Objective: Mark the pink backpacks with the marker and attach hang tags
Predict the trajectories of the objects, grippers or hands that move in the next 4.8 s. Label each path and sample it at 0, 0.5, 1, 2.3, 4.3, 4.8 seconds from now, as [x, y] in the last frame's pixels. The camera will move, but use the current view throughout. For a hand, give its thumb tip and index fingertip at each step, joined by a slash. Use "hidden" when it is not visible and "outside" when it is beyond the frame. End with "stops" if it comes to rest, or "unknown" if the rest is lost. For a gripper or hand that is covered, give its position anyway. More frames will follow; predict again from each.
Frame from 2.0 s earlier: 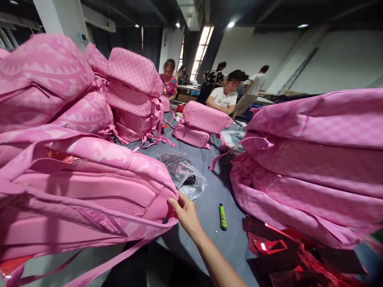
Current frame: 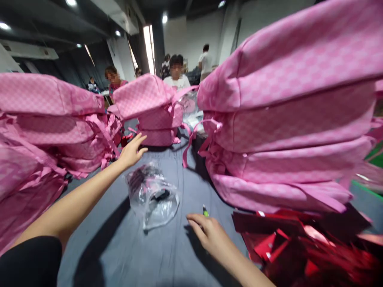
green marker with black end: [206, 212] [206, 212] [206, 218] [143, 191] hidden hidden
left hand: [145, 150]/[145, 138] [72, 264]/[77, 242] outside [129, 229]/[127, 217] unknown
right hand: [190, 222]/[183, 222] [152, 201]/[150, 196] [213, 236]/[210, 235] [146, 192]/[145, 185] [158, 124]/[162, 117] [156, 178]/[155, 170]

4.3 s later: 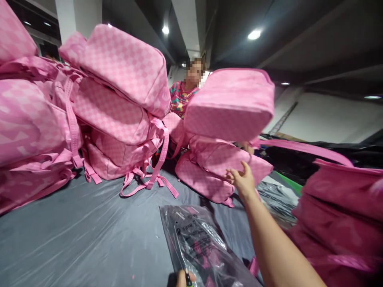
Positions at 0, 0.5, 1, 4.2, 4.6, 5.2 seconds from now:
right hand: [231, 170]/[239, 162] [196, 257]/[197, 237] [194, 254]/[198, 236] unknown

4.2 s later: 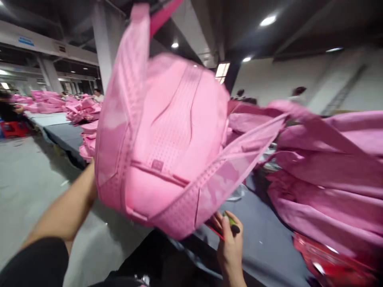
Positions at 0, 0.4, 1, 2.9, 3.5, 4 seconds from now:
pink backpack: hidden [178, 228] [175, 222] [183, 235] [183, 224] [185, 227]
green marker with black end: [232, 224] [227, 263] [217, 236] hidden [239, 219] [238, 216]
right hand: [224, 217]/[224, 214] [221, 255]/[225, 252] [214, 243]/[213, 234] unknown

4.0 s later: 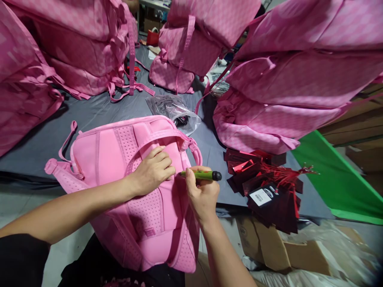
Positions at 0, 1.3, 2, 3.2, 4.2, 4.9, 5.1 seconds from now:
pink backpack: [139, 191] [159, 228] [157, 233] [156, 224] [156, 219] [154, 217] [153, 217]
green marker with black end: [200, 175] [249, 211] [167, 240] [171, 155] [161, 185] [158, 187] [156, 187]
left hand: [174, 172]/[168, 173] [201, 271]/[159, 210] [148, 178]/[158, 149] [151, 174]/[162, 144] [150, 169]/[159, 144] stops
right hand: [188, 170]/[187, 172] [198, 225]/[203, 222] [162, 230]/[153, 228] [159, 168]/[162, 158] [159, 187]/[154, 187] [154, 189]/[152, 186] [154, 189]/[152, 186]

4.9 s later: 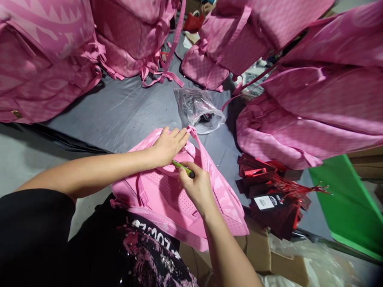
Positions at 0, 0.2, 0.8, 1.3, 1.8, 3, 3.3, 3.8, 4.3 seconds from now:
pink backpack: [174, 191] [173, 191] [173, 194] [179, 203] [182, 199] [186, 197] [189, 196] [192, 194] [193, 194]
green marker with black end: [183, 168] [182, 168] [185, 167] [182, 167] [178, 171] [173, 168] [172, 168] [169, 167] [167, 165]
left hand: [175, 152]/[189, 134] [175, 151]/[189, 133] [175, 155]/[189, 134] [170, 126]/[184, 113] [162, 156]/[186, 134] [155, 155]/[180, 130] [156, 149]/[182, 131] [155, 148]/[179, 126] [153, 148]/[175, 125]
right hand: [181, 169]/[177, 167] [181, 169]/[177, 167] [182, 169]/[178, 166] [180, 170]/[176, 166] [180, 173]/[174, 168] [175, 172]/[171, 161] [175, 170]/[170, 162] [171, 170]/[163, 164] [169, 166]/[163, 157]

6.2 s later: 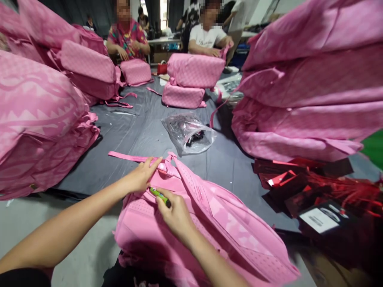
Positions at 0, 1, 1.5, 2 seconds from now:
pink backpack: [194, 227] [167, 183] [177, 222] [180, 266]
green marker with black end: [160, 196] [209, 143] hidden hidden
small black tag: hidden hidden [196, 153] [171, 197]
left hand: [147, 179]/[161, 155] [146, 180]/[163, 155] [164, 162]/[165, 154] [162, 191]/[167, 190]
right hand: [157, 192]/[150, 186] [191, 139]/[185, 138] [209, 153]/[195, 152] [188, 199]/[179, 195]

